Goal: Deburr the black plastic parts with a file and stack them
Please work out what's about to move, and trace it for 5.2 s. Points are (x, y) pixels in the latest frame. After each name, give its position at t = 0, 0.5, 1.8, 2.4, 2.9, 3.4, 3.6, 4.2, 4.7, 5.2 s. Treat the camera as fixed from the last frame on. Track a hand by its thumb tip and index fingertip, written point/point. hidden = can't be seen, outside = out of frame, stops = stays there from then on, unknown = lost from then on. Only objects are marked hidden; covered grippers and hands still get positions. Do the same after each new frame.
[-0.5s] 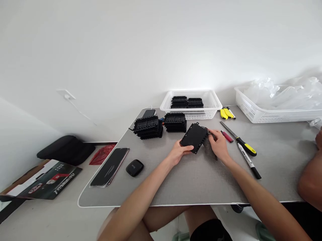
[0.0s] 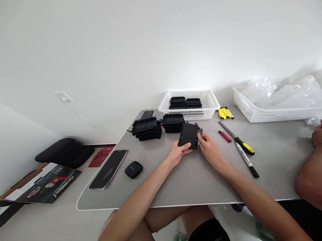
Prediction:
black plastic plate: (189, 136) (184, 132) (197, 147) (194, 136) stops
grey cloth: (202, 137) (210, 139) (224, 150) stops
white marker with black cap: (247, 159) (247, 159) (247, 159) (247, 159) (243, 157) (239, 155) (236, 146) (211, 135) (208, 137) (206, 138)
left hand: (191, 144)/(188, 141) (187, 139)/(184, 137) (187, 143)/(188, 134) (188, 140)/(189, 134) (189, 141)/(187, 135) (190, 142)/(188, 136) stops
right hand: (202, 143)/(196, 135) (213, 137)/(207, 136) (205, 133)/(201, 132) (202, 138)/(201, 136) (214, 140)/(214, 141) (239, 155)/(239, 154) (236, 141)/(230, 137) (200, 139)/(201, 145) (198, 142)/(200, 147) (197, 142)/(203, 150)

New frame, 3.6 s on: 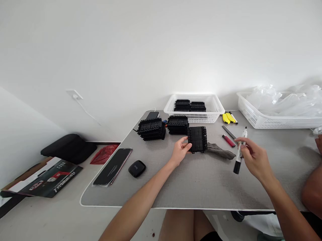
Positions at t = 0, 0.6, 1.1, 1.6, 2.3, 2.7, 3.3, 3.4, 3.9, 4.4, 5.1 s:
black plastic plate: (197, 139) (199, 140) (199, 140) (199, 140) (200, 140) (198, 140) (199, 140) (200, 140) (201, 142) (204, 144) (205, 145)
white marker with black cap: (241, 151) (216, 139) (213, 140) (211, 141) (212, 139) (217, 152) (216, 152) (216, 152) (219, 152) (221, 148) (221, 148)
left hand: (193, 144)/(191, 138) (194, 144)/(192, 138) (195, 145)/(193, 138) (195, 145)/(193, 138) (195, 145)/(193, 138) (194, 144)/(193, 138) (195, 145)/(194, 138) (195, 145)/(194, 138) (196, 145)/(195, 140) (199, 149)/(198, 142) (200, 149)/(199, 142)
right hand: (241, 146)/(234, 142) (204, 142)/(204, 148) (202, 145)/(203, 150) (201, 145)/(206, 154) (202, 144)/(207, 151) (205, 146)/(203, 145) (205, 145)/(202, 146) (205, 145)/(202, 146) (208, 143)/(205, 141) (210, 139)/(209, 137) (211, 139)/(208, 136)

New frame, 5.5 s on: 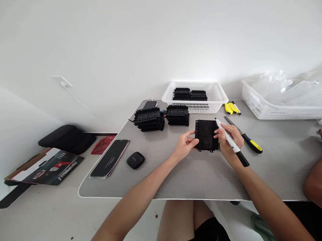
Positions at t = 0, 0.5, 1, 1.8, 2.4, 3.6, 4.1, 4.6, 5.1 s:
black plastic plate: (207, 135) (207, 134) (203, 134) (195, 133) (195, 130) (193, 102) (197, 91) stops
white marker with black cap: (232, 142) (237, 131) (249, 145) (243, 156) stops
left hand: (200, 139)/(199, 132) (201, 140)/(199, 133) (198, 138)/(196, 133) (189, 134)/(189, 131) (190, 130)/(186, 125) (189, 86)/(190, 91) (192, 82)/(190, 86) (193, 83)/(192, 87) (172, 94)/(174, 95)
right hand: (220, 130)/(219, 126) (232, 124)/(236, 120) (245, 145)/(242, 137) (240, 154)/(236, 151) (206, 135)/(201, 138) (206, 95)/(212, 106) (204, 90)/(204, 93) unknown

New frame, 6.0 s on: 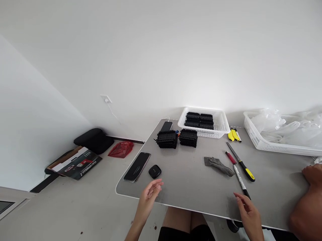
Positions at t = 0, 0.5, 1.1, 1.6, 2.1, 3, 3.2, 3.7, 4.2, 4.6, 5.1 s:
black plastic plate: (189, 135) (189, 135) (189, 134) (200, 148) (204, 152) (203, 152) (203, 153) (202, 151) stops
red lighter: (231, 158) (231, 158) (231, 158) (231, 158) (231, 158) (231, 158) (231, 158) (229, 153) (221, 151) (218, 151) (223, 153)
left hand: (160, 184)/(160, 181) (184, 155)/(185, 152) (185, 138)/(188, 137) (194, 155)/(198, 152) (194, 154)/(191, 144) (197, 159)/(195, 146) (197, 160)/(195, 146) (197, 158)/(193, 145) (197, 158)/(193, 145) (198, 159)/(195, 146) (198, 158)/(193, 144)
right hand: (239, 197)/(235, 194) (226, 160)/(222, 158) (217, 153)/(213, 151) (211, 154)/(207, 150) (213, 154)/(211, 155) (213, 154)/(210, 154) (213, 154)/(210, 153) (229, 153)/(231, 155) (218, 149)/(218, 150) (214, 149)/(215, 154) (228, 147)/(221, 154)

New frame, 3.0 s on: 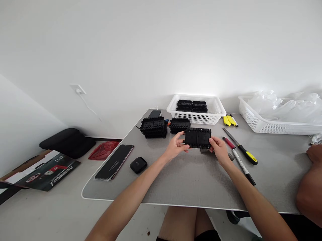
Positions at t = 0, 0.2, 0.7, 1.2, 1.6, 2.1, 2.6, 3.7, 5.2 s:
black plastic plate: (197, 138) (197, 138) (196, 137) (196, 136) (198, 136) (196, 135) (196, 133) (197, 134) (190, 130)
red lighter: (229, 143) (229, 143) (226, 140) (218, 136) (214, 135) (220, 136) (196, 142) (192, 142) (211, 135)
right hand: (209, 139)/(206, 140) (209, 139)/(205, 140) (227, 140)/(228, 142) (214, 133)/(215, 136) (210, 133)/(211, 140) (226, 129)/(218, 139) (197, 135)/(198, 146) (191, 139)/(194, 146) (205, 130)/(207, 136)

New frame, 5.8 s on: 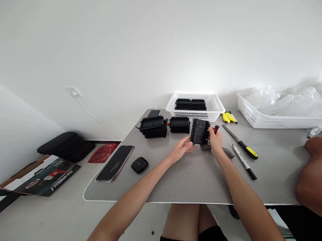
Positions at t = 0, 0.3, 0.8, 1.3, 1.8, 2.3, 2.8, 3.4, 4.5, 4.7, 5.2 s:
black plastic plate: (200, 132) (199, 133) (196, 135) (193, 132) (192, 132) (192, 131) (192, 132) (195, 134) (197, 135) (196, 135) (187, 129)
red lighter: (215, 130) (213, 129) (210, 130) (208, 131) (206, 131) (206, 131) (210, 134) (199, 141) (202, 138) (204, 137) (209, 132)
left hand: (194, 143)/(195, 137) (194, 145)/(195, 137) (194, 148)/(193, 136) (192, 144)/(189, 135) (195, 147)/(190, 133) (193, 144)/(188, 131) (193, 144)/(188, 134) (194, 147)/(192, 137) (193, 147)/(193, 138) (194, 147)/(193, 137) (190, 141)/(185, 133)
right hand: (209, 128)/(209, 130) (208, 127)/(207, 129) (205, 129)/(204, 131) (203, 131)/(204, 132) (201, 132)/(201, 134) (201, 132)/(201, 134) (212, 125)/(208, 134) (196, 132)/(197, 142) (201, 130)/(201, 137) (204, 129)/(203, 137) (201, 130)/(200, 133)

